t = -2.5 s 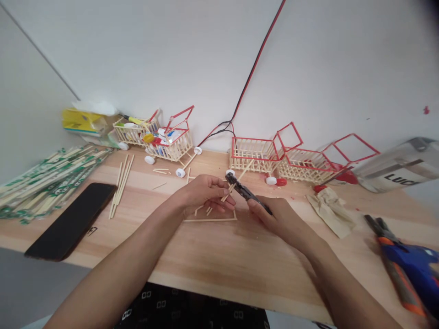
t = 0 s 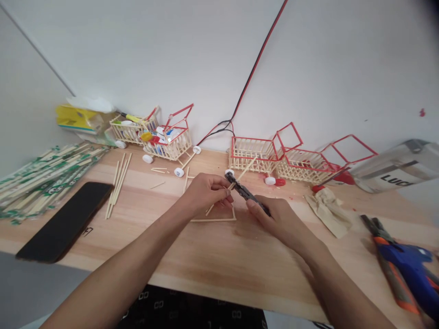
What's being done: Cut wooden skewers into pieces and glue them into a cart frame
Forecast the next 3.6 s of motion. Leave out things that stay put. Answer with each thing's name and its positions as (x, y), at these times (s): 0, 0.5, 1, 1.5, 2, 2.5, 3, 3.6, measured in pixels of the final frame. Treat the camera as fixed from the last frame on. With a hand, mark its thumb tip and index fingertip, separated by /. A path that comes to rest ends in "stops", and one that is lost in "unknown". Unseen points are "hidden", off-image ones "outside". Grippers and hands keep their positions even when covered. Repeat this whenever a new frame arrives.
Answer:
black cutting pliers: (244, 192) (244, 192) (243, 192) (244, 193) (246, 195) (251, 201) (256, 214) (258, 215)
wooden skewer: (241, 175) (241, 176) (241, 175) (240, 178) (243, 181) (249, 187) (254, 199) (254, 203)
left hand: (231, 195)/(235, 193) (230, 194)/(235, 194) (229, 194)/(236, 195) (231, 196)/(235, 195) (233, 200)/(238, 199) (237, 208)/(241, 207) (247, 221)/(245, 216) (252, 224)/(245, 216)
right hand: (246, 201)/(258, 218) (246, 201)/(257, 218) (245, 202)/(258, 219) (247, 203)/(256, 220) (250, 207)/(260, 227) (255, 214)/(268, 236) (261, 226)/(274, 257) (262, 229)/(276, 259)

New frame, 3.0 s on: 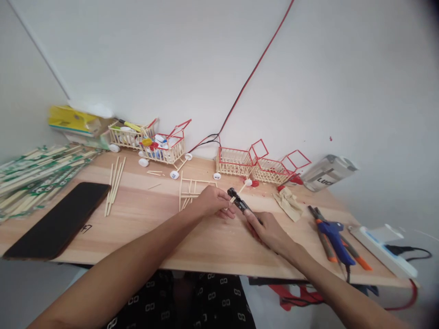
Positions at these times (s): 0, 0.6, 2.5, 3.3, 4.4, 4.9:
black cutting pliers: (241, 204) (242, 205) (272, 176) (272, 177) (291, 176) (295, 176)
left hand: (235, 209)/(234, 205) (239, 210)/(233, 205) (221, 193)/(217, 197) (200, 199)/(203, 201) (240, 184)/(237, 187) (245, 189)/(244, 190)
right hand: (245, 212)/(254, 235) (246, 214)/(256, 237) (280, 181)/(255, 187) (281, 183)/(256, 188) (303, 180)/(270, 180) (307, 179)/(276, 180)

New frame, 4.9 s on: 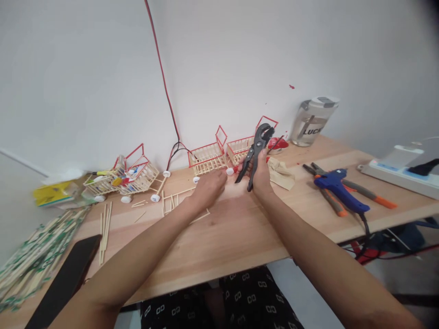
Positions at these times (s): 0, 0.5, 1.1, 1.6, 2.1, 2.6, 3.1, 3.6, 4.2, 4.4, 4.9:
black cutting pliers: (257, 150) (256, 151) (228, 166) (224, 168) (235, 162) (240, 160) (239, 160) (230, 165) (226, 168) stops
wooden skewer: hidden (220, 192) (214, 194) (214, 196) (221, 183) (226, 178) (223, 181) (216, 191) (215, 194) stops
short wooden stick piece: hidden hidden hidden hidden hidden hidden hidden (199, 193) (207, 203) (207, 205) (210, 206)
left hand: (222, 183)/(224, 184) (221, 196)/(220, 195) (218, 193)/(218, 195) (217, 194)/(218, 196) (185, 179)/(187, 183) (177, 198)/(175, 202) (179, 201)/(181, 201) (201, 192)/(200, 199) (212, 199)/(208, 203) stops
right hand: (267, 148)/(243, 161) (264, 149)/(241, 163) (222, 173)/(219, 180) (215, 184)/(220, 190) (222, 173)/(226, 175) (227, 168)/(231, 171) (225, 170)/(229, 171) (218, 177)/(223, 183) (215, 180)/(222, 190) stops

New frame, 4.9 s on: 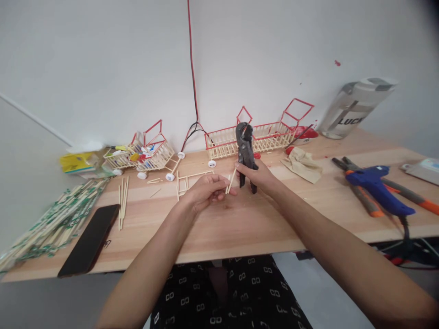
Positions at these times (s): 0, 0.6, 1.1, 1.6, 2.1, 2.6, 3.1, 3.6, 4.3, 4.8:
black cutting pliers: (246, 152) (245, 152) (245, 152) (245, 152) (239, 154) (237, 155) (244, 153) (242, 154) (247, 154) (263, 192)
wooden skewer: (232, 180) (232, 180) (232, 180) (232, 181) (228, 170) (230, 174) (233, 169) (232, 171) (228, 167) (233, 170)
short wooden stick piece: (227, 188) (228, 188) (229, 188) (229, 189) (226, 178) (228, 178) (231, 175) (230, 175) (225, 172) (230, 174)
left hand: (233, 182)/(227, 186) (235, 183)/(228, 185) (235, 183)/(229, 186) (236, 184)/(233, 186) (233, 177)/(230, 180) (234, 180)/(231, 182) (236, 182)/(228, 177) (234, 177)/(229, 178) (230, 177)/(227, 182) (233, 179)/(232, 185)
right hand: (233, 164)/(239, 173) (233, 164)/(239, 174) (233, 164)/(239, 174) (234, 164)/(239, 174) (229, 169)/(237, 177) (229, 169)/(235, 177) (232, 165)/(236, 174) (230, 167)/(236, 175) (237, 162)/(241, 175) (263, 193)/(262, 207)

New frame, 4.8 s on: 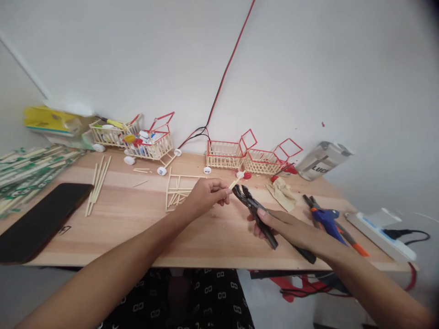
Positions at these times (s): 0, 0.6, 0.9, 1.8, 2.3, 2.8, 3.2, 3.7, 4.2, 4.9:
black cutting pliers: (255, 209) (251, 205) (252, 205) (251, 208) (252, 208) (250, 208) (249, 208) (245, 208) stops
wooden skewer: (235, 183) (235, 193) (236, 193) (236, 196) (238, 198) (236, 199) (234, 200) (232, 201) stops
short wooden stick piece: (232, 186) (233, 195) (234, 195) (234, 198) (236, 199) (234, 200) (233, 201) (230, 202) stops
left hand: (234, 191)/(230, 196) (237, 201)/(233, 205) (237, 201)/(233, 205) (238, 204)/(233, 209) (238, 206)/(236, 210) (238, 206)/(234, 210) (235, 206)/(233, 210) (230, 207)/(230, 211) stops
right hand: (258, 211)/(249, 223) (251, 206)/(249, 223) (252, 207)/(248, 220) (250, 212)/(255, 230) (252, 213)/(257, 233) (250, 213)/(258, 231) (249, 215)/(259, 231) (244, 214)/(256, 234) stops

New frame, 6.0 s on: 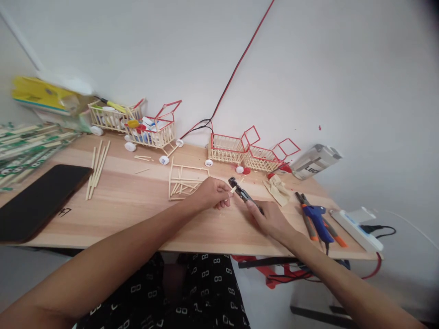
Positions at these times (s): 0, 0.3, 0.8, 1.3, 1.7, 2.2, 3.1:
black cutting pliers: (245, 196) (246, 196) (246, 168) (246, 162) stops
wooden skewer: (233, 189) (235, 190) (231, 181) (215, 158) (186, 161) hidden hidden
short wooden stick piece: (232, 190) (233, 191) (229, 181) (214, 158) (184, 161) (185, 163) (187, 167)
left hand: (235, 197)/(233, 198) (236, 197)/(233, 199) (237, 183)/(231, 188) (221, 162)/(214, 166) (187, 164)/(182, 169) (181, 169)/(181, 175) (186, 172)/(181, 178)
right hand: (246, 202)/(257, 219) (247, 201)/(259, 221) (251, 165)/(237, 183) (250, 163)/(233, 174) stops

